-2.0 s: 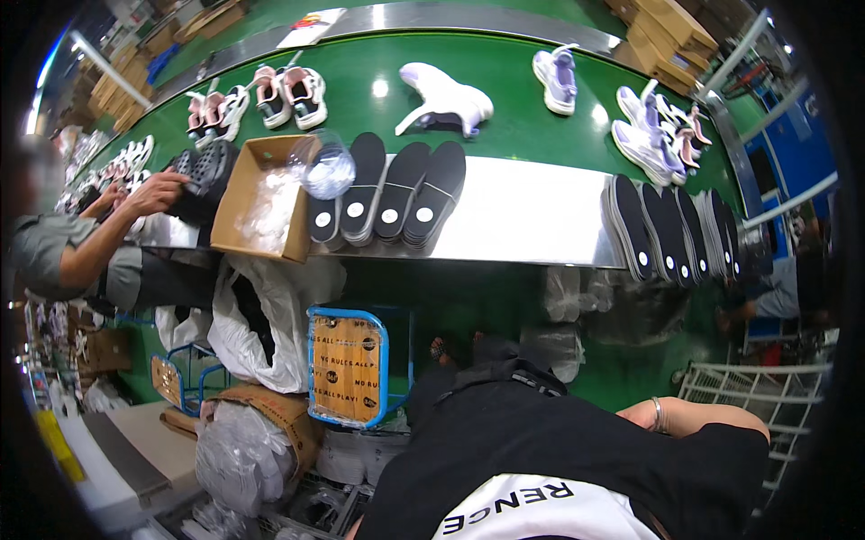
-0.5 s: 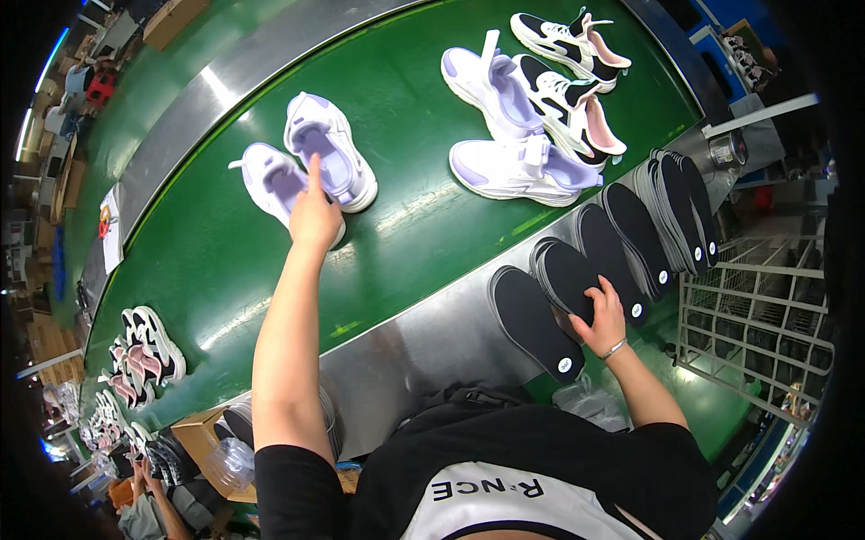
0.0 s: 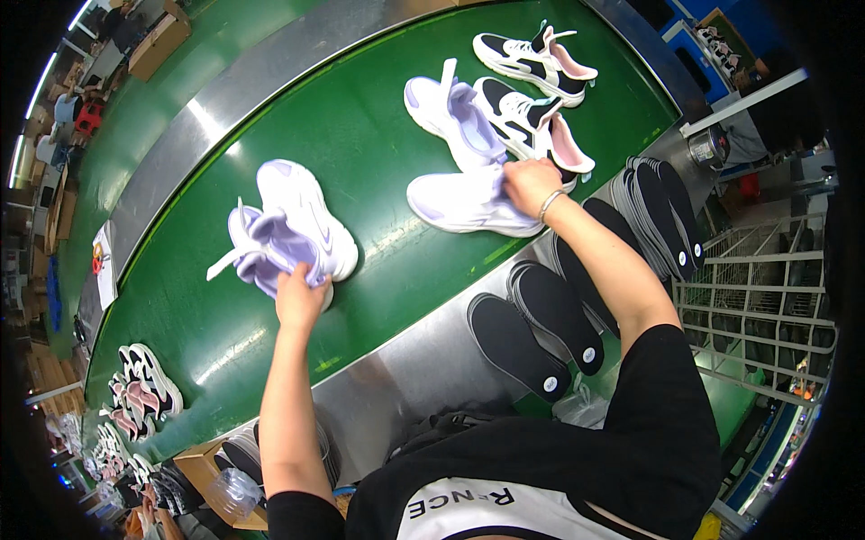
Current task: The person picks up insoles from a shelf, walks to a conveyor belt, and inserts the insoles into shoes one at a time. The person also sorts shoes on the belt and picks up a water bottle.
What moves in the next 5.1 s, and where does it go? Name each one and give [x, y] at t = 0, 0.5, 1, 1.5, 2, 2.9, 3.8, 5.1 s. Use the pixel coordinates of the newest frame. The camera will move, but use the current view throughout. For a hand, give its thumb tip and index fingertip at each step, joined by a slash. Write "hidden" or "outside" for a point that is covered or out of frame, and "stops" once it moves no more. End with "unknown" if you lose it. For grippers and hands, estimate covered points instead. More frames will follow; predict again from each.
white and lavender sneaker: [264, 256] [266, 255] [261, 266] [344, 364] [331, 415] [359, 412] [392, 391] hidden
white and lavender sneaker: [307, 219] [311, 228] [300, 231] [379, 338] [410, 352] [425, 345] stops
white and lavender sneaker: [473, 202] [441, 183] [518, 140] [502, 175] stops
white and lavender sneaker: [453, 119] [461, 127] [537, 108] [518, 154] stops
left hand: [329, 279]/[307, 267] [327, 285]/[305, 276] [340, 283]/[319, 273] [436, 395]/[419, 367] [379, 414]/[359, 414] [335, 356]/[355, 368] [399, 396]/[353, 375] [549, 494]/[551, 481]
right hand: [513, 187]/[511, 179] [476, 179]/[477, 174] [570, 132]/[576, 121] [396, 327]/[378, 301] [435, 327]/[423, 314] [362, 391]/[351, 387] [524, 435]/[526, 431] outside

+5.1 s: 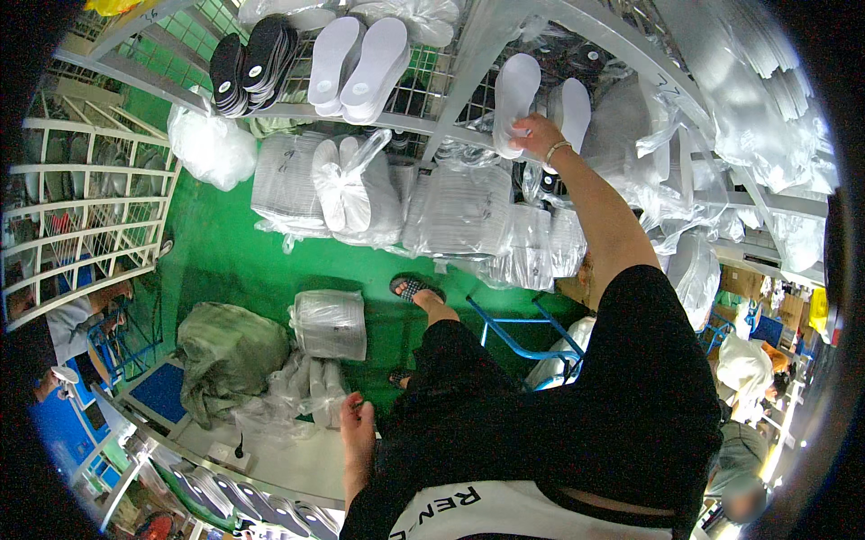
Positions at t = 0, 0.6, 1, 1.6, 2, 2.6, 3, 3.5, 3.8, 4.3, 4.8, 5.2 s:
white and lavender sneaker: hidden hidden hidden outside outside outside outside [390, 529] [391, 527] [398, 531] stops
pale lavender insole: [515, 103] [415, 319] [378, 311] [348, 339] [295, 469] [334, 533] [310, 519] [306, 524] [384, 539] [384, 535] [384, 531] [385, 527]
pale lavender insole: [574, 115] [574, 115] [573, 126] [538, 126] [267, 446] outside [296, 538] stops
left hand: [368, 405]/[358, 394] [400, 311]/[421, 302] [392, 336]/[389, 317] [343, 359]/[353, 344] [305, 476]/[294, 465] [342, 531]/[335, 530] outside outside outside/[392, 538] [396, 537]/outside stops
right hand: [511, 143]/[514, 127] [458, 344]/[447, 330] [551, 160]/[566, 142] [574, 148]/[581, 141] [282, 414]/[275, 404] [323, 532]/[311, 528] [319, 513]/[302, 519] [314, 519]/[301, 524] [373, 539]/[370, 538] [380, 534]/[369, 536] [385, 520]/[384, 516] [385, 514]/[383, 510]

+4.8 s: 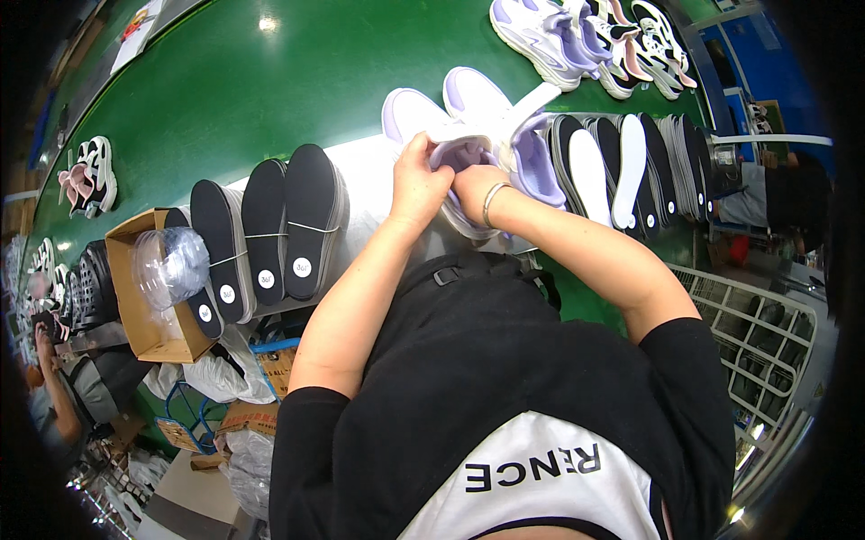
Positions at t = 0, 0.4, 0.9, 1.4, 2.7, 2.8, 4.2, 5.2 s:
white and lavender sneaker: [439, 159] [437, 159] [446, 162] [442, 167] [417, 151] stops
white and lavender sneaker: [506, 138] [506, 138] [506, 138] [506, 138] [500, 153] [499, 153] [500, 156] [497, 163]
pale lavender insole: [630, 169] [630, 169] [630, 169] [630, 169] [617, 213] [600, 214] hidden [525, 186]
left hand: [444, 168]/[439, 149] [445, 167]/[446, 139] [444, 166]/[446, 141] [435, 138]/[440, 133] [507, 114]/[485, 100] [506, 115]/[484, 100] [500, 133]/[484, 116] [486, 158]/[477, 136]
right hand: [467, 197]/[464, 194] [466, 204]/[461, 190] [494, 232]/[487, 220] [495, 236]/[481, 221] [601, 190]/[599, 203] [586, 206]/[586, 221] [529, 206]/[527, 200] [585, 159]/[580, 147]

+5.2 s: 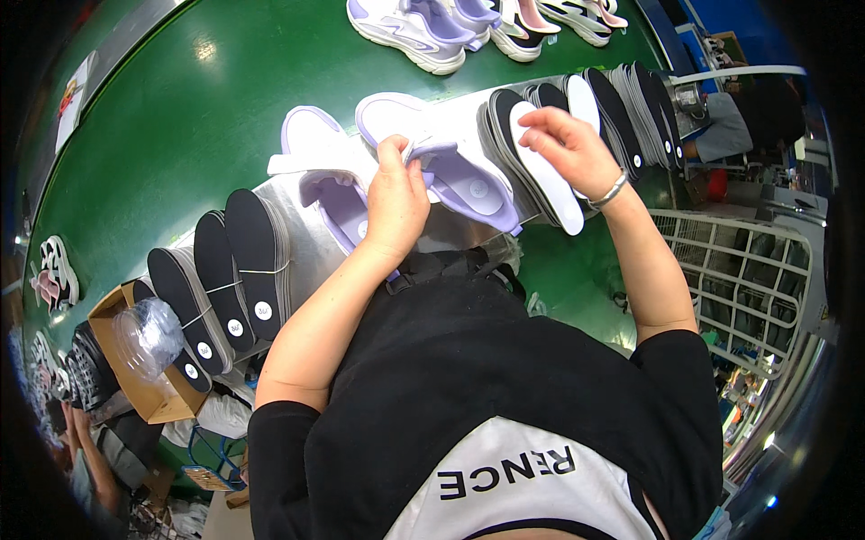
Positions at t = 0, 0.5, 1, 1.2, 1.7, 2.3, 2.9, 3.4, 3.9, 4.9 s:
white and lavender sneaker: [331, 182] [316, 172] [177, 95] [154, 130] stops
white and lavender sneaker: [435, 159] [390, 172] [233, 91] [226, 93] stops
white and lavender sneaker: [406, 32] [406, 32] [392, 20] [388, 17] [373, 157] [387, 183] [381, 185] [342, 176] stops
white and lavender sneaker: [459, 16] [459, 16] outside outside [431, 136] [433, 174] stops
pale lavender insole: [464, 184] [403, 198] hidden hidden hidden hidden hidden hidden hidden hidden
pale lavender insole: [547, 175] [547, 175] [547, 175] [547, 175] [547, 175] [547, 175] [552, 147] [583, 362] [529, 475] [498, 498]
pale lavender insole: [584, 108] [584, 108] [584, 108] [584, 108] [584, 108] [594, 118] [558, 142] [593, 354] [518, 492] [466, 513]
left hand: [416, 162]/[402, 142] [409, 205]/[350, 146] [199, 91]/[157, 72] [250, 105]/[232, 92] [390, 200]/[344, 167] [395, 209]/[343, 170] [359, 149]/[351, 135] [546, 344]/[530, 325] [529, 463]/[518, 453] [521, 434]/[513, 425]
right hand: [525, 140]/[519, 127] [433, 223]/[435, 211] [456, 66]/[449, 37] [440, 63]/[438, 47] [424, 256]/[424, 229] [589, 142]/[610, 130] [549, 183]/[574, 160] [546, 366]/[563, 341] [503, 472]/[504, 470] [467, 495]/[463, 502]

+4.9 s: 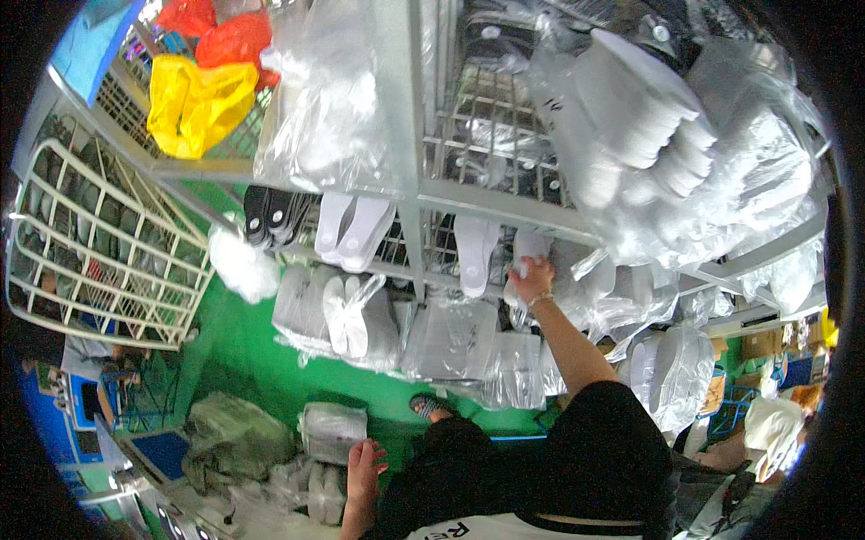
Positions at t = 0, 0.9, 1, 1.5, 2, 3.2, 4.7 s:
pale lavender insole: hidden [689, 80] [514, 258] [417, 378] [337, 420] outside hidden
pale lavender insole: hidden hidden [751, 132] [671, 95] [768, 137] outside outside
left hand: [366, 443]/[371, 441] [397, 399]/[404, 384] [411, 426]/[440, 383] [454, 428]/[457, 382] [365, 438]/[373, 405] outside outside
right hand: [508, 275]/[522, 258] [716, 166]/[714, 147] [593, 412]/[594, 409] [680, 116]/[686, 116] [769, 180]/[781, 138] outside outside

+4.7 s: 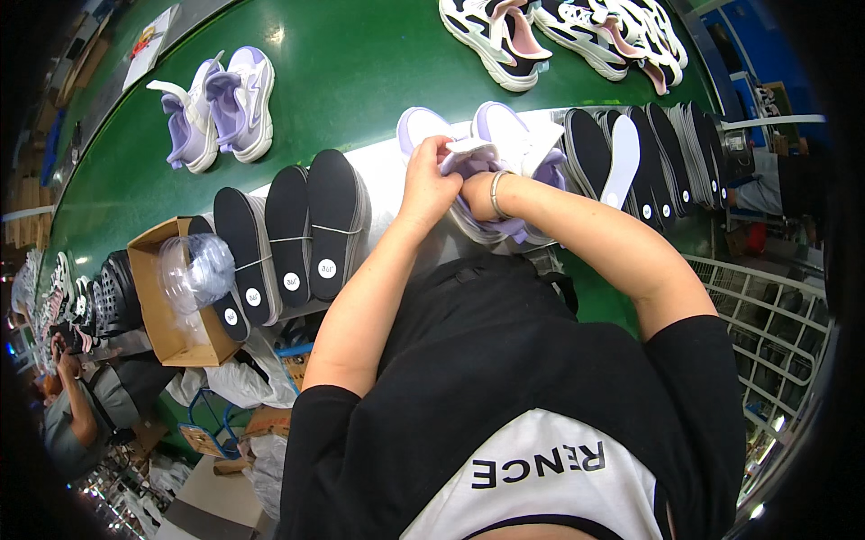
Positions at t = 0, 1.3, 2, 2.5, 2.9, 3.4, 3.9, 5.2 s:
white and lavender sneaker: [453, 175] [432, 161] [432, 161] [432, 161] [432, 161] [432, 161] [432, 161] [450, 163]
white and lavender sneaker: [522, 155] [522, 155] [543, 175] [535, 170] [532, 166] [535, 165] [539, 166] [512, 164]
pale lavender insole: hidden [448, 179] [448, 179] [448, 179] [448, 179] [448, 179] [448, 179] [469, 179]
pale lavender insole: [622, 162] [622, 167] [572, 215] [554, 185] [553, 184] [552, 183] [551, 183] hidden
left hand: [453, 176]/[450, 142] [548, 189]/[540, 137] [548, 161]/[530, 152] [534, 155]/[517, 145] [533, 152]/[517, 147] [536, 147]/[521, 141] [532, 143]/[518, 136] [515, 189]/[490, 196]
right hand: [480, 213]/[475, 210] [612, 166]/[634, 172] [568, 216]/[573, 216] [565, 219]/[569, 212] [548, 204]/[548, 202] [559, 207]/[556, 204] [561, 226]/[555, 220] [550, 231]/[522, 212]

